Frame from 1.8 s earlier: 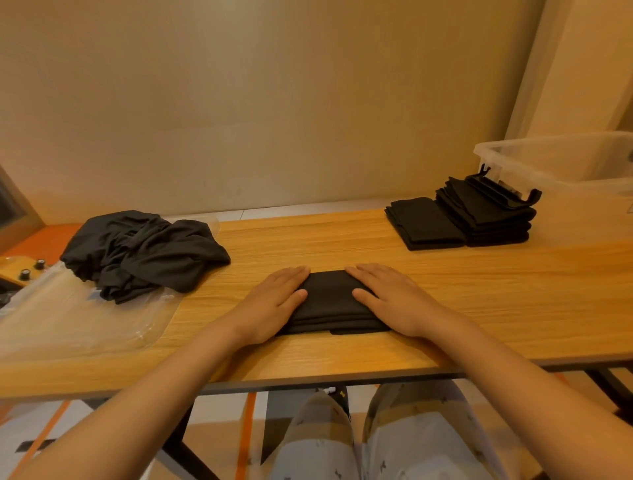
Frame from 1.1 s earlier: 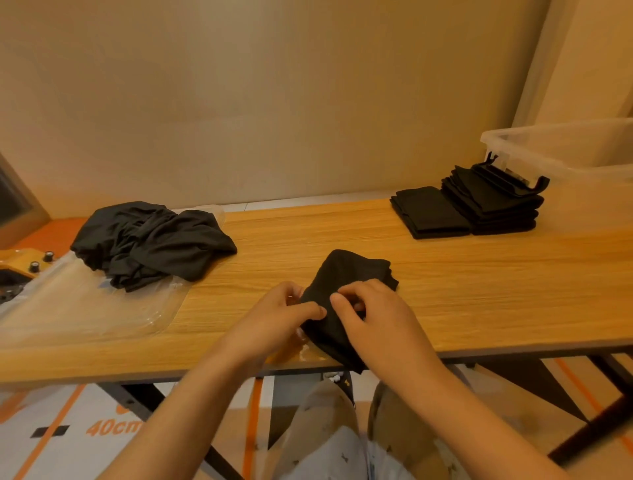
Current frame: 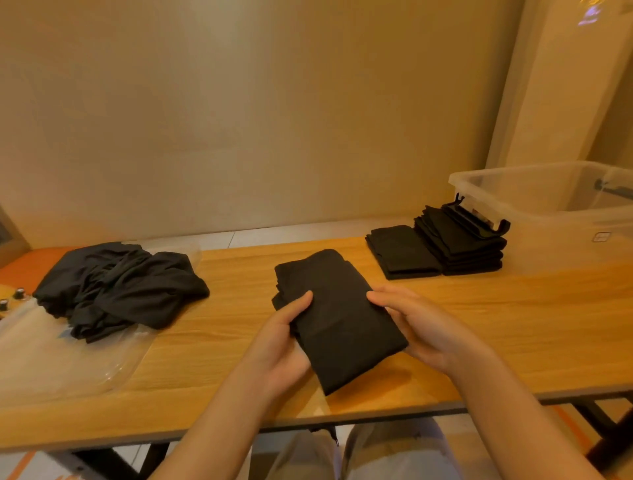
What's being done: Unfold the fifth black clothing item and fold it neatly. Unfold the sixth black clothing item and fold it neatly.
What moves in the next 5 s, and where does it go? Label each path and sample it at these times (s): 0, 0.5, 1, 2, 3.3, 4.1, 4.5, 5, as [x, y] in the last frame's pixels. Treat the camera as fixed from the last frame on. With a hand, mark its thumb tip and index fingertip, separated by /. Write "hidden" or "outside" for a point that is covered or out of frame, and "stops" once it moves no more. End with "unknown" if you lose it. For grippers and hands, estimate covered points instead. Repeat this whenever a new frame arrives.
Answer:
folded black garment: [338, 319] [389, 244] [406, 244] stops
black V-neck tank top: [148, 287] [148, 287] [148, 287] [148, 287] [148, 287] [148, 287] [158, 298] [130, 245]
left hand: [319, 296]/[332, 293] [379, 220]/[379, 225] [391, 220]/[390, 221] [396, 237]/[404, 221] [394, 217]/[389, 205] [130, 254]/[127, 227] [124, 270]/[126, 268] [82, 162]/[89, 172]
right hand: [359, 294]/[347, 291] [407, 242]/[418, 231] [421, 241]/[427, 229] [394, 249]/[403, 231] [390, 251]/[405, 240] [148, 243]/[158, 219] [160, 262]/[167, 254] [149, 159]/[155, 174]

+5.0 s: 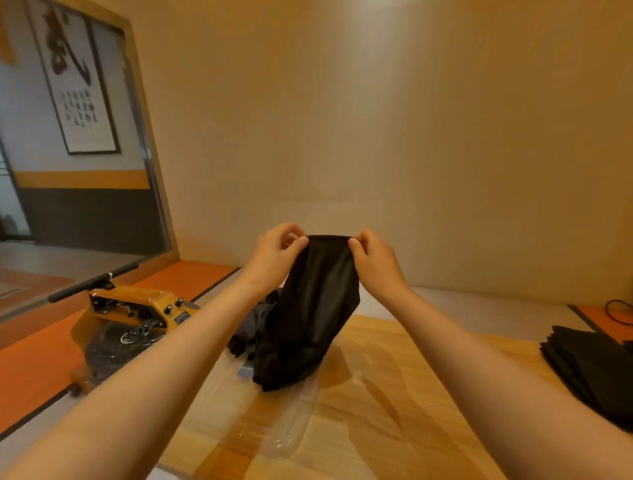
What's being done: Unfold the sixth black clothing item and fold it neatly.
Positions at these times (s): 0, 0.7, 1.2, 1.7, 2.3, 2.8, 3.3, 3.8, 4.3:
black V-neck tank top: [312, 307] [449, 349] outside outside outside [412, 442] [414, 474] [423, 447] [407, 414]
left hand: [307, 236]/[308, 244] [423, 198]/[436, 217] [407, 422]/[404, 383] [469, 381]/[453, 381] [438, 459]/[423, 420] [409, 335]/[417, 343] outside/[504, 444] [475, 325]/[480, 335] [353, 268]/[357, 269]
right hand: [351, 236]/[351, 250] [496, 178]/[489, 195] [435, 424]/[445, 404] [469, 361]/[465, 371] outside/[471, 453] [509, 384]/[495, 383] [511, 478]/[503, 457] [485, 383]/[479, 364] [529, 342]/[505, 328]

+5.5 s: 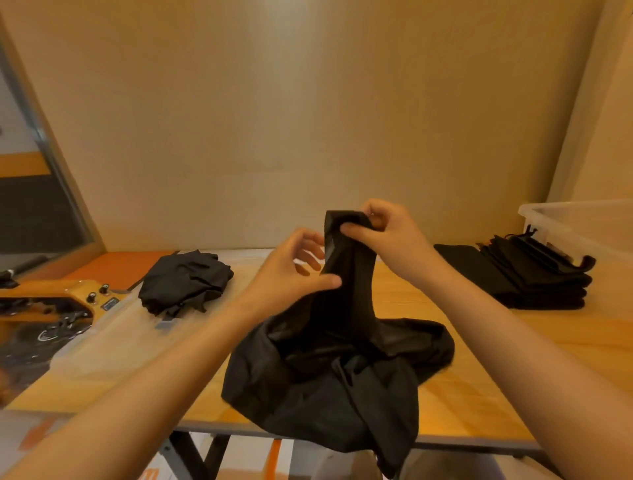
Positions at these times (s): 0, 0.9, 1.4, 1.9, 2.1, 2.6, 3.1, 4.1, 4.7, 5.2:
black V-neck tank top: [336, 356] [343, 345] [342, 341] [338, 367] [341, 367] [343, 358] [359, 220] [393, 21] [350, 244] [355, 317]
left hand: [341, 277]/[327, 247] [282, 248]/[287, 256] [283, 229]/[288, 251] [315, 311]/[319, 299] [309, 313]/[309, 307] [307, 259]/[301, 269] [257, 0]/[256, 15] outside [293, 138]/[288, 150] [305, 226]/[297, 230]
right hand: [340, 225]/[354, 231] [434, 183]/[434, 197] [432, 191]/[428, 212] [409, 276]/[422, 294] [417, 278]/[420, 291] [419, 247]/[423, 263] outside/[450, 31] outside [395, 132]/[396, 138] [378, 217]/[381, 218]

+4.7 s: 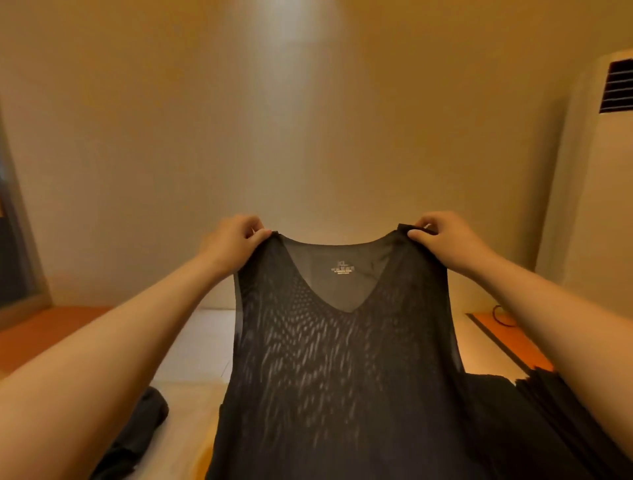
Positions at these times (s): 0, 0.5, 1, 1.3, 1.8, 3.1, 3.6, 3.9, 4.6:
black V-neck tank top: [344, 386] [344, 468] outside outside outside outside outside outside outside
left hand: [270, 226]/[262, 240] [281, 326]/[271, 330] [310, 364]/[301, 325] outside/[301, 476] outside/[293, 428] outside outside outside outside
right hand: [405, 228]/[406, 235] [376, 320]/[379, 319] [366, 355]/[375, 316] outside outside/[354, 447] outside outside outside outside

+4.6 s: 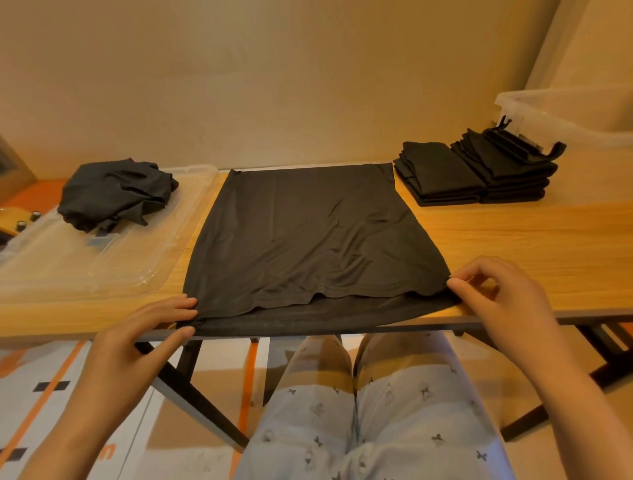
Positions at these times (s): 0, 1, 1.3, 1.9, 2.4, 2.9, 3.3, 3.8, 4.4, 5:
black V-neck tank top: [312, 247] [318, 247] [319, 246] [321, 244] [321, 247] [324, 247] [326, 245] [324, 247] [322, 249] [316, 239]
left hand: [189, 336]/[200, 311] [186, 344]/[199, 316] [187, 339]/[199, 306] [179, 332]/[193, 310] [176, 350]/[185, 337] [218, 345]/[205, 320] [206, 320]/[200, 310] [147, 343]/[163, 320] [190, 354]/[189, 332] [117, 323]/[127, 305]
right hand: [448, 282]/[449, 281] [477, 295]/[463, 273] [501, 286]/[480, 263] [474, 293]/[468, 276] [464, 338]/[457, 297] [482, 332]/[470, 298] [481, 327]/[467, 298] [486, 324]/[471, 298] [489, 328]/[475, 298] [522, 302]/[510, 272]

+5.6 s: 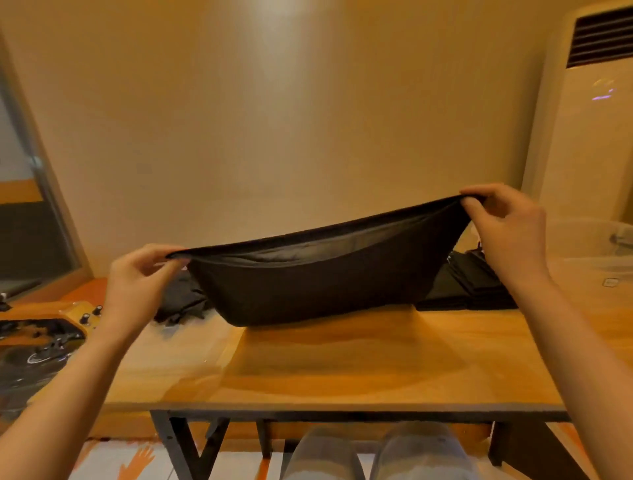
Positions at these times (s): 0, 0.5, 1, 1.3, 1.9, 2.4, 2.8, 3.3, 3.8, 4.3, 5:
black V-neck tank top: [331, 277] [323, 271] [313, 134] [301, 173] [309, 272] [338, 363] [341, 361] [339, 335] [336, 335] [336, 351] [336, 351]
left hand: [185, 257]/[193, 248] [226, 214]/[232, 214] [209, 70]/[212, 66] [196, 125]/[201, 117] [176, 271]/[185, 267] [166, 362]/[177, 360] [188, 334]/[196, 330] [256, 254]/[255, 258] [253, 263]/[251, 271] [283, 271]/[277, 255] [248, 407]/[251, 379]
right hand: [464, 196]/[457, 187] [402, 199]/[395, 201] [421, 51]/[409, 50] [418, 107]/[402, 105] [438, 231]/[427, 233] [509, 314]/[493, 315] [488, 302]/[473, 299] [398, 242]/[398, 242] [401, 254]/[399, 257] [367, 264]/[368, 253] [398, 388]/[399, 368]

